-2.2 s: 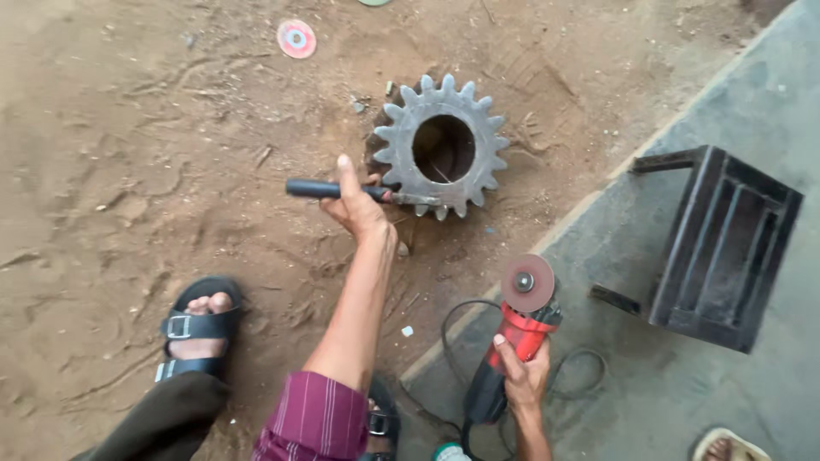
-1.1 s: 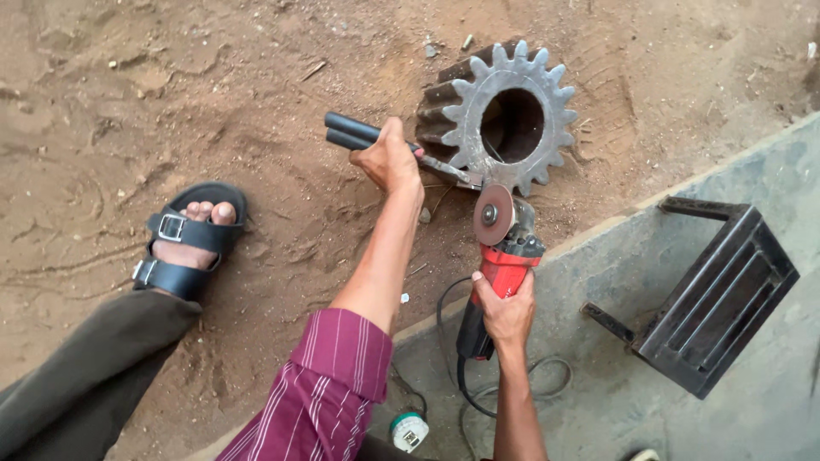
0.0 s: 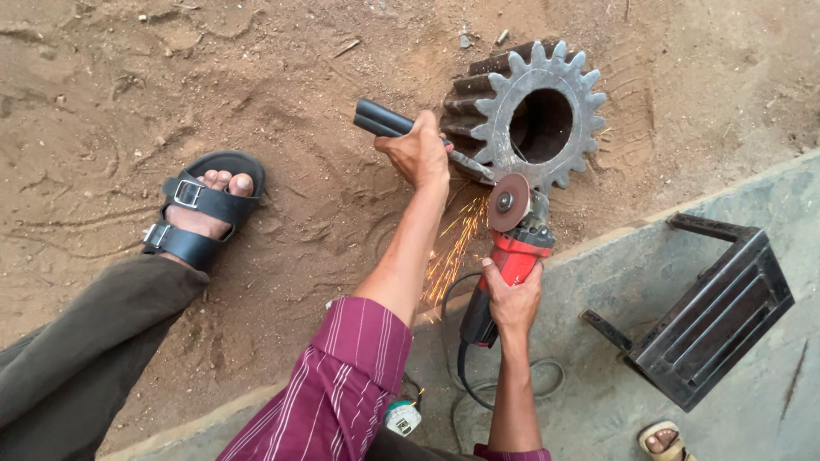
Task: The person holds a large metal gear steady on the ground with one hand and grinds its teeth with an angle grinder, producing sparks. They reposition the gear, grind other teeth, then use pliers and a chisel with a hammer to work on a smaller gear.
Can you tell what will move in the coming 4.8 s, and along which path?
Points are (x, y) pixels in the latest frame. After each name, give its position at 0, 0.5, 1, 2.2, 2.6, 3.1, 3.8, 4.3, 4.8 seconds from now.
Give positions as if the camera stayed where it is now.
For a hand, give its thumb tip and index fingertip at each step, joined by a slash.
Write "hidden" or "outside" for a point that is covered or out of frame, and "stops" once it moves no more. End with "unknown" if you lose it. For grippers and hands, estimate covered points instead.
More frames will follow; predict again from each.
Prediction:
red and black angle grinder: (510, 264) (526, 264) (544, 260) (589, 250) (622, 234) (648, 220) (675, 204) (691, 196) (680, 216)
black-handled pliers: (425, 141) (440, 148) (461, 148) (508, 142) (544, 115) (575, 93) (611, 64) (633, 45) (615, 64)
small flat metal piece: (495, 178) hidden hidden hidden hidden hidden hidden hidden (713, 97)
left hand: (428, 115)/(390, 129) (438, 122)/(411, 140) (458, 125)/(428, 139) (503, 117)/(475, 138) (537, 85)/(507, 111) (571, 55)/(532, 91) (610, 19)/(564, 63) outside/(581, 44) (611, 0)/(561, 66)
right hand: (487, 259)/(520, 251) (502, 260)/(538, 253) (518, 256)/(556, 246) (561, 247)/(604, 234) (592, 230)/(637, 219) (618, 216)/(669, 206) (647, 201)/(699, 190) (661, 193)/(711, 185) (652, 212)/(695, 203)

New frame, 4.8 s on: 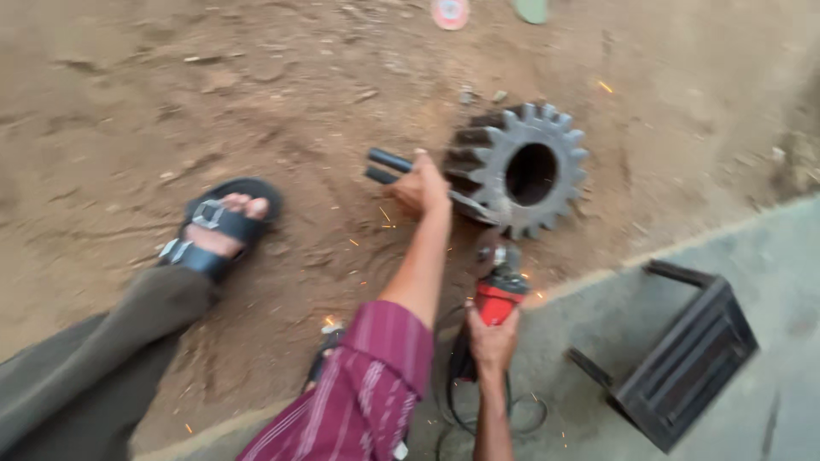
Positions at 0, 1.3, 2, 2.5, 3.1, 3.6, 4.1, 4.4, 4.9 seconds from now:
red and black angle grinder: (495, 305) (507, 279) (512, 309) (521, 324) (490, 315) (484, 273) (476, 269) (479, 269) (487, 384)
black-handled pliers: (430, 187) (428, 149) (431, 111) (449, 12) (408, 16) (381, 76) (383, 91) (393, 89) (451, 87)
small flat metal piece: (500, 218) hidden (503, 168) (523, 127) (458, 107) (436, 148) (440, 165) (448, 169) (471, 176)
left hand: (418, 145)/(395, 183) (424, 101)/(396, 154) (419, 68)/(409, 101) outside/(413, 16) outside (371, 51)/(364, 67) (368, 63)/(356, 74) (382, 63)/(365, 74) (460, 47)/(436, 48)
right hand: (471, 301)/(510, 294) (482, 272)/(519, 271) (499, 294)/(524, 292) (529, 324)/(519, 304) (469, 301)/(520, 311) (452, 278)/(530, 266) (446, 271)/(523, 252) (453, 268)/(532, 250) (483, 370)/(496, 366)

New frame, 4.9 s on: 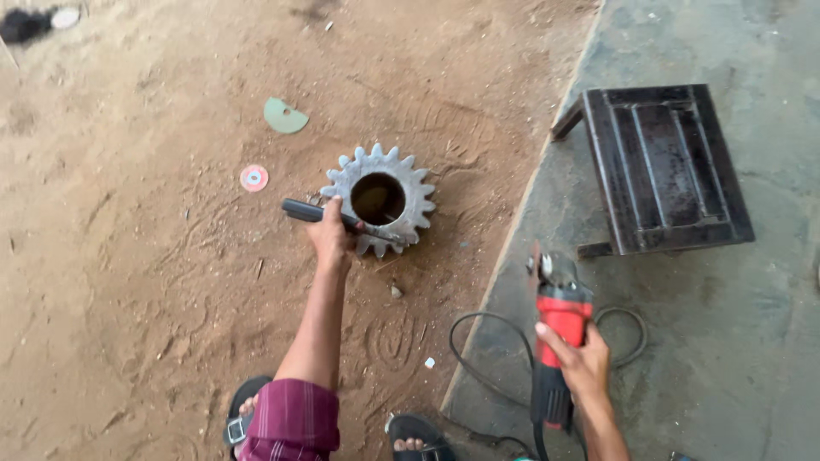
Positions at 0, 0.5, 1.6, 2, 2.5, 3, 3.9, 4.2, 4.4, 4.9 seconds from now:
red and black angle grinder: (560, 330) (602, 394) (596, 393) (611, 381) (586, 389) (570, 379) (567, 392) (573, 383) stops
small flat metal piece: (406, 239) (389, 282) (381, 282) stops
small dark metal plate: hidden hidden hidden hidden hidden hidden outside outside outside (421, 302)
left hand: (334, 195)/(328, 205) (354, 192)/(332, 218) (342, 217)/(308, 221) outside/(600, 422) (549, 460)/(579, 436) outside/(527, 388) (539, 450)/(522, 384) (515, 374)/(501, 348) (392, 241)/(379, 233) (345, 316)/(347, 308)
right hand: (543, 326)/(557, 313) (594, 384)/(601, 371) (597, 383)/(598, 370) (630, 373)/(600, 362) (602, 380)/(576, 375) (590, 371)/(553, 355) outside outside outside (428, 298)/(427, 286)

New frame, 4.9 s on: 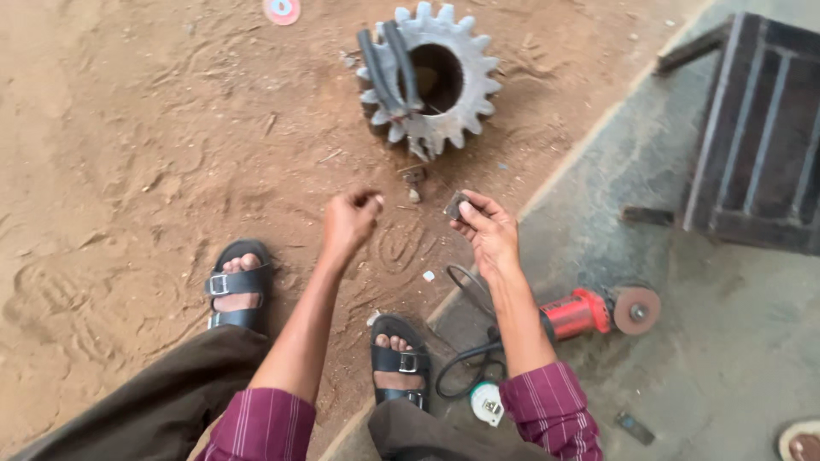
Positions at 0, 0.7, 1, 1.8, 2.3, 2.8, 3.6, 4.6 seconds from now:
black-handled pliers: (397, 92) (397, 92) (397, 92) (397, 92) (398, 81) (378, 151) (376, 248) (351, 200)
small dark metal plate: (456, 206) (418, 217) (413, 225) (416, 211) (443, 215) (471, 224) (392, 228) (427, 251)
left hand: (379, 197)/(381, 190) (409, 214)/(411, 216) (408, 217)/(410, 220) (403, 207)/(408, 201) (389, 37)/(342, 40) (355, 106)/(361, 106) (368, 199)/(351, 186) (337, 172)/(333, 144)
right hand: (465, 204)/(466, 192) (426, 228)/(428, 204) (419, 234)/(422, 216) (417, 220)/(420, 212) (448, 221)/(448, 213) (476, 231)/(478, 226) (393, 228)/(392, 227) (430, 257)/(431, 240)

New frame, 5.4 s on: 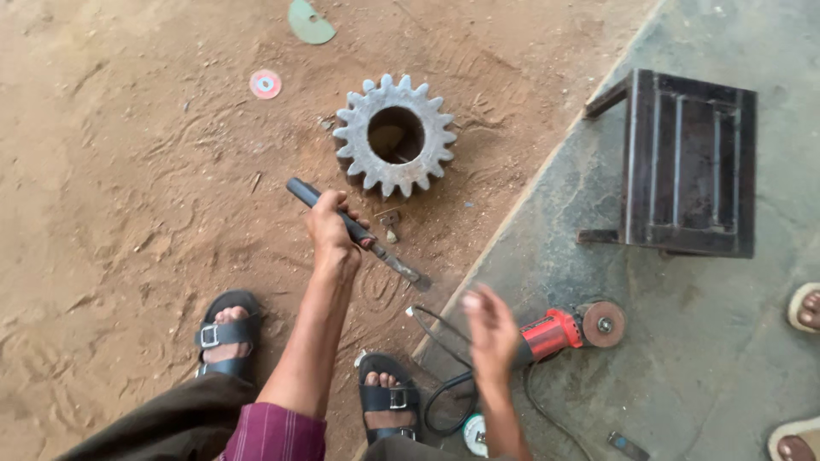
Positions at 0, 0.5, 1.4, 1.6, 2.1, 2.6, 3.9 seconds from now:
red and black angle grinder: (546, 338) (543, 347) (576, 340) (558, 337) (584, 341) (605, 368) (483, 295)
black-handled pliers: (354, 230) (388, 240) (482, 372) (490, 373) (407, 251) (380, 139) (416, 181)
small dark metal plate: (422, 282) (403, 312) hidden hidden (398, 318) (400, 206) (425, 228)
left hand: (340, 194)/(341, 201) (407, 205)/(392, 186) (482, 403)/(512, 354) (492, 395)/(511, 338) (425, 231)/(403, 207) (383, 101)/(356, 103) (403, 129)/(407, 151)
right hand: (474, 306)/(482, 290) (536, 331)/(543, 329) (602, 331)/(568, 314) (586, 330)/(548, 316) (592, 331)/(568, 321) (582, 376)/(599, 347) (465, 306)/(490, 280)

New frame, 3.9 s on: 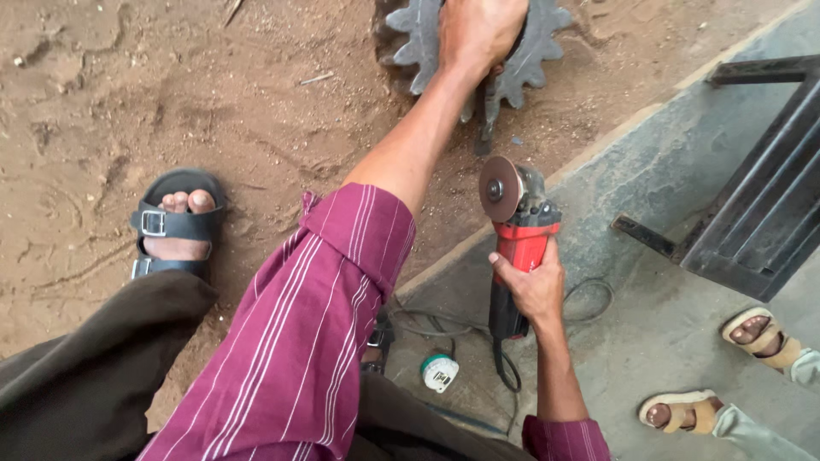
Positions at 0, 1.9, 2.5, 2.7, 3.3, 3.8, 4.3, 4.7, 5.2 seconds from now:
red and black angle grinder: (520, 251) (514, 240) (524, 277) (525, 273) (526, 315) (512, 262) (497, 227) (493, 191) (481, 170)
black-handled pliers: (491, 70) hidden (438, 14) outside outside outside outside outside outside
small dark metal plate: (483, 146) hidden (473, 133) (443, 51) (456, 28) (454, 56) (450, 31) (450, 45) (452, 60)
right hand: (495, 255)/(529, 232) (492, 247)/(529, 223) (505, 275)/(531, 255) (505, 268)/(531, 252) (503, 314)/(539, 299) (494, 267)/(518, 252) (481, 232)/(505, 216) (474, 205)/(501, 188) (460, 183)/(492, 167)

